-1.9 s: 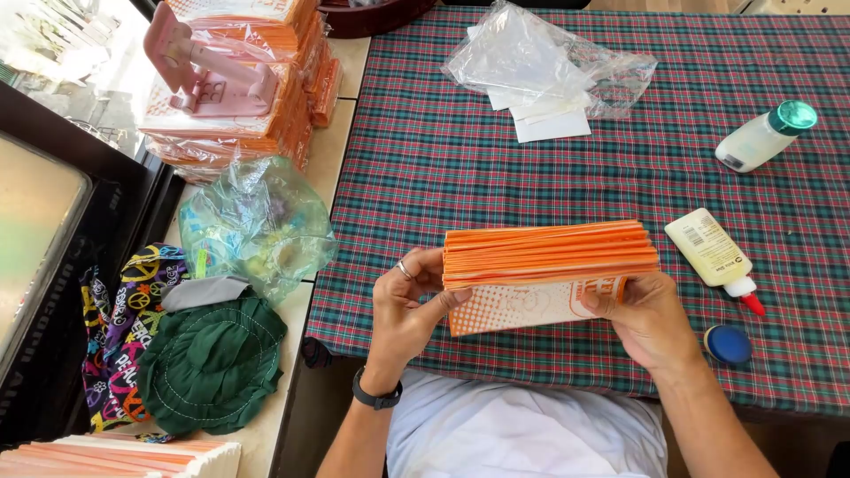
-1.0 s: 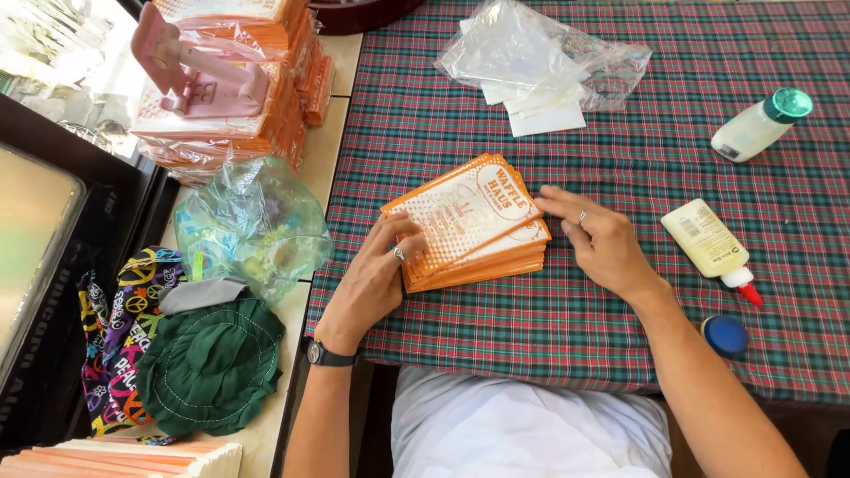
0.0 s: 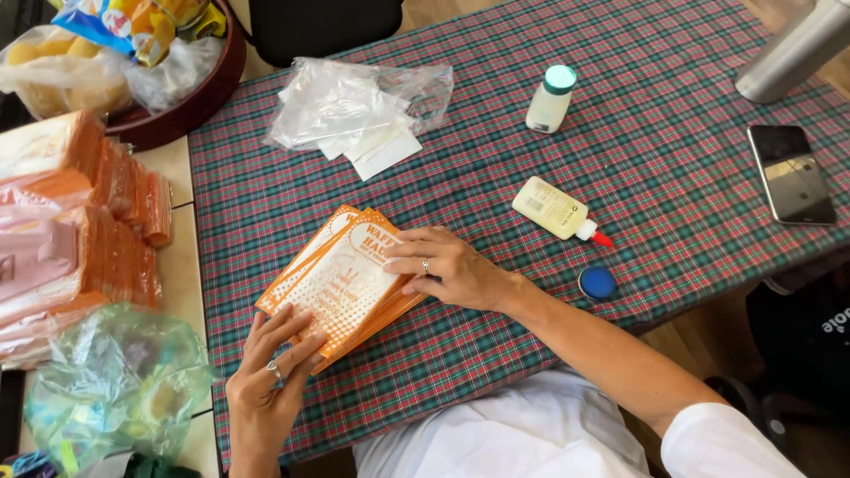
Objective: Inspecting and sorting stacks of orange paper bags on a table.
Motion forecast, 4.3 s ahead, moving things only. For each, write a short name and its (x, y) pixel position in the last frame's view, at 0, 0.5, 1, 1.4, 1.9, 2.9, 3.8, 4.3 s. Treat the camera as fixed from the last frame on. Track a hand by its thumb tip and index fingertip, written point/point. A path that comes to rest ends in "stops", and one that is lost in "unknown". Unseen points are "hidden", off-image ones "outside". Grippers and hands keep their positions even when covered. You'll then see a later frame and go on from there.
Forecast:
thin bunch of orange paper bags: (348, 285) (409, 318) (467, 319) (344, 354) (425, 361) (420, 364) (321, 369) (461, 352)
orange paper bag: hidden hidden hidden (480, 324) (518, 314) hidden hidden hidden
left hand: (315, 355)/(320, 333) (311, 335)/(313, 328) (390, 319)/(391, 297) (279, 368)/(267, 360) (335, 364)/(327, 353) (332, 361)/(330, 351) (227, 392)/(224, 409) (374, 344)/(383, 330)
right hand: (404, 288)/(388, 269) (485, 260)/(483, 246) (517, 271)/(530, 254) (536, 283)/(538, 257) (530, 291)/(512, 264) (527, 308)/(506, 282) (522, 297)/(502, 309) (531, 296)/(544, 251)

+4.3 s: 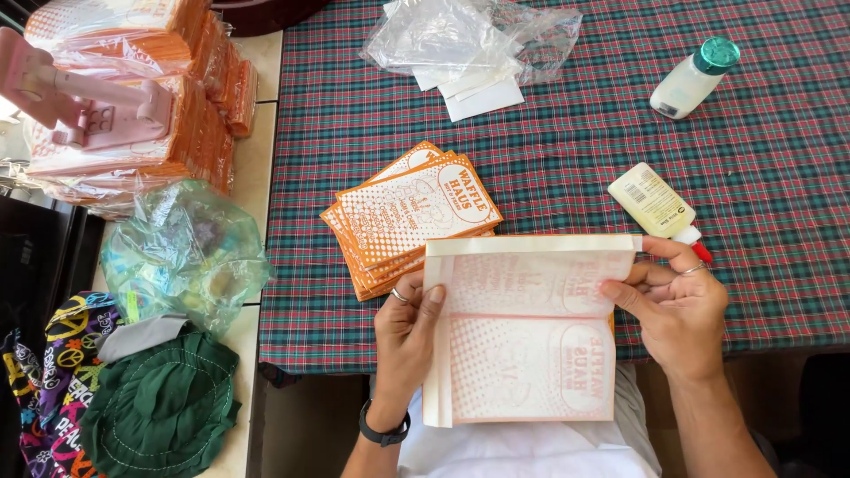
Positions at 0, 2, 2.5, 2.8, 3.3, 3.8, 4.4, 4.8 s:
thin bunch of orange paper bags: (525, 325) hidden (733, 279) (723, 194) (705, 190) stops
small pile of orange paper bags: (523, 332) (523, 332) (523, 332) (523, 332) (533, 330) (530, 313) (524, 309) (542, 309)
orange paper bag: hidden (548, 283) (537, 278) (534, 278) (522, 292) (528, 305) (524, 307) (541, 306)
left hand: (438, 292)/(448, 281) (471, 269)/(500, 271) (524, 345)/(517, 298) (481, 325)/(484, 324) (468, 348)/(478, 334) (490, 321)/(503, 278) (526, 341)/(494, 269) (550, 374)/(512, 265)

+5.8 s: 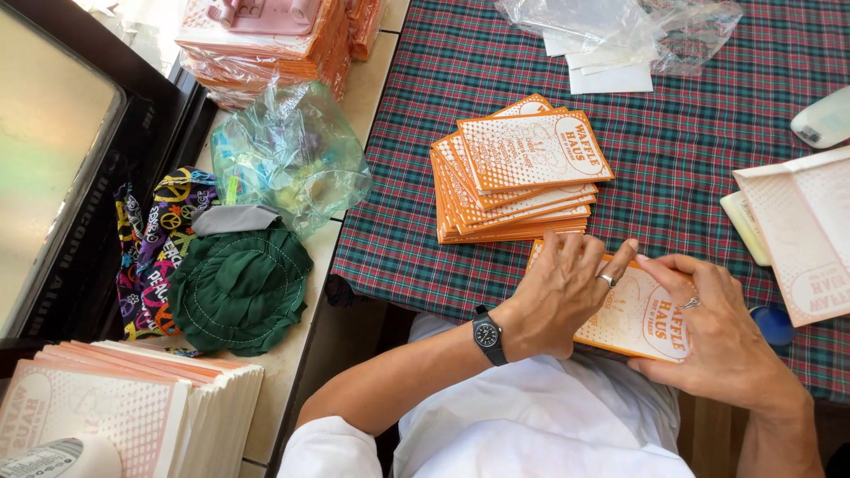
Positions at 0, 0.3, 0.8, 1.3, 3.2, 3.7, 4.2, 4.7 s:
thin bunch of orange paper bags: (804, 228) (804, 228) (804, 228) (804, 228) (696, 231) (653, 243) (739, 244) (658, 303)
left hand: (569, 335)/(632, 241) (567, 336)/(626, 241) (575, 347)/(637, 231) (595, 305)/(608, 244) unknown
right hand: (633, 372)/(642, 262) (649, 319)/(661, 254) (666, 285)/(676, 251) (612, 319)/(631, 263) (718, 306)/(696, 284) (749, 237)/(808, 221) outside (791, 245)/(799, 239)

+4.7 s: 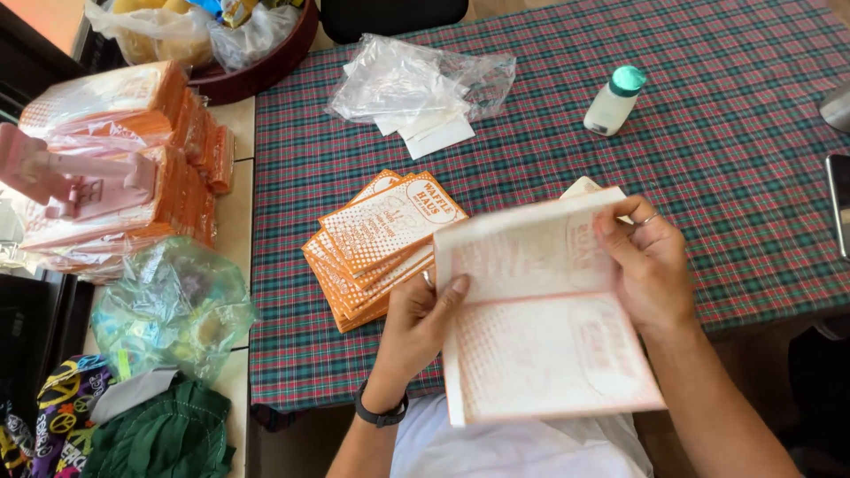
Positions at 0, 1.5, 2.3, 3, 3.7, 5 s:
thin bunch of orange paper bags: (542, 305) (498, 323) (301, 339) (543, 284) (514, 308) (519, 312)
left hand: (463, 282)/(447, 312) (425, 306)/(440, 290) (228, 344)/(244, 341) (456, 274)/(486, 256) (495, 313)/(481, 261) (500, 381)/(488, 270)
right hand: (600, 225)/(606, 217) (576, 279)/(578, 249) (589, 274)/(568, 281) (601, 258)/(591, 256) (526, 322)/(515, 263) (543, 371)/(513, 278)

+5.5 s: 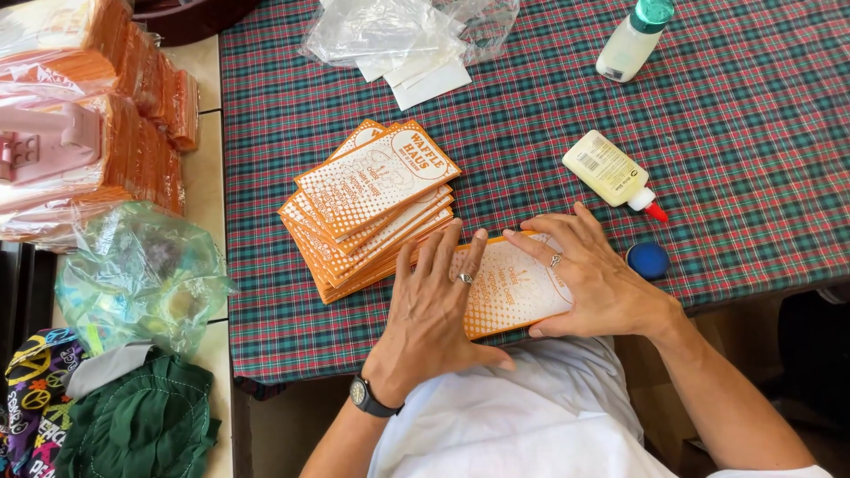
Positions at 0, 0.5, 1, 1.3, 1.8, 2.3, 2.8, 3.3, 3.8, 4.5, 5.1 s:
thin bunch of orange paper bags: hidden hidden hidden hidden hidden hidden (381, 196) (518, 312) (511, 305) (459, 321) (346, 331)
left hand: (512, 364)/(483, 231) (509, 310)/(490, 247) (504, 309)/(482, 242) (510, 312)/(476, 243) (431, 313)/(422, 267) (336, 225)/(337, 213) (292, 241)/(289, 223) (414, 309)/(384, 274) (406, 285)/(417, 299) (359, 299)/(367, 312) (261, 308)/(271, 312)
right hand: (533, 339)/(506, 236) (504, 332)/(501, 244) (483, 321)/(481, 252) (539, 292)/(547, 226) (541, 296)/(551, 224) (564, 298)/(554, 231) (553, 257)/(548, 200) (592, 245)/(607, 224) (573, 247)/(578, 226) (578, 258)/(570, 224) (607, 250)/(611, 236)

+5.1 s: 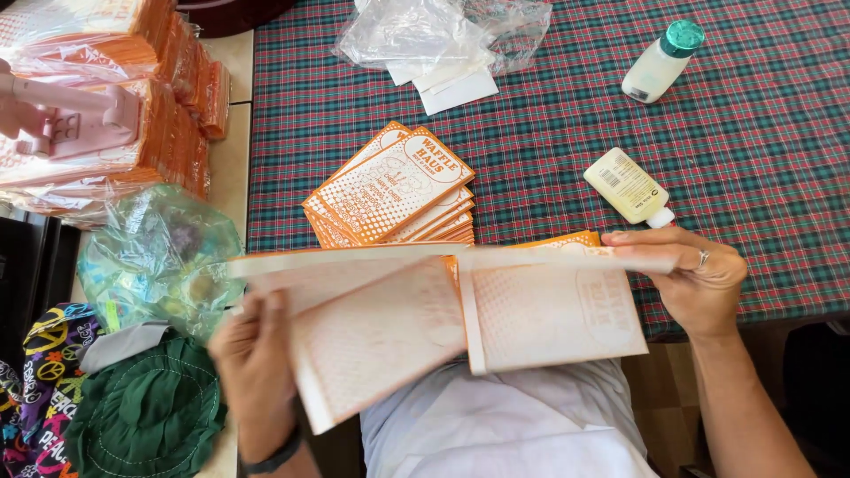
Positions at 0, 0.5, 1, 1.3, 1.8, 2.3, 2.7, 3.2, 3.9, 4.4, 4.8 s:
thin bunch of orange paper bags: (365, 325) (489, 319) (418, 311) (297, 291) (528, 330) (308, 293) (550, 307) (530, 283) stops
orange paper bag: (555, 303) (591, 293) hidden hidden hidden hidden hidden hidden hidden hidden hidden
orange paper bag: hidden hidden (564, 305) (538, 282) hidden hidden hidden hidden hidden hidden hidden
left hand: (282, 298)/(292, 302) (393, 291)/(404, 297) (353, 287)/(361, 299) (213, 303)/(230, 300) (424, 290)/(440, 291) (225, 299)/(242, 296) (450, 267)/(467, 267) (528, 311)/(528, 215) (544, 366)/(523, 233) (521, 316)/(499, 252) (394, 245)/(369, 196)
right hand: (626, 266)/(632, 252) (586, 287)/(591, 247) (620, 265)/(630, 249) (619, 264)/(607, 261) (596, 283)/(607, 252) (616, 260)/(587, 268) (614, 267)/(629, 260) (567, 344)/(567, 236) (551, 355)/(543, 235) (537, 314)/(537, 246) (548, 320)/(558, 235)

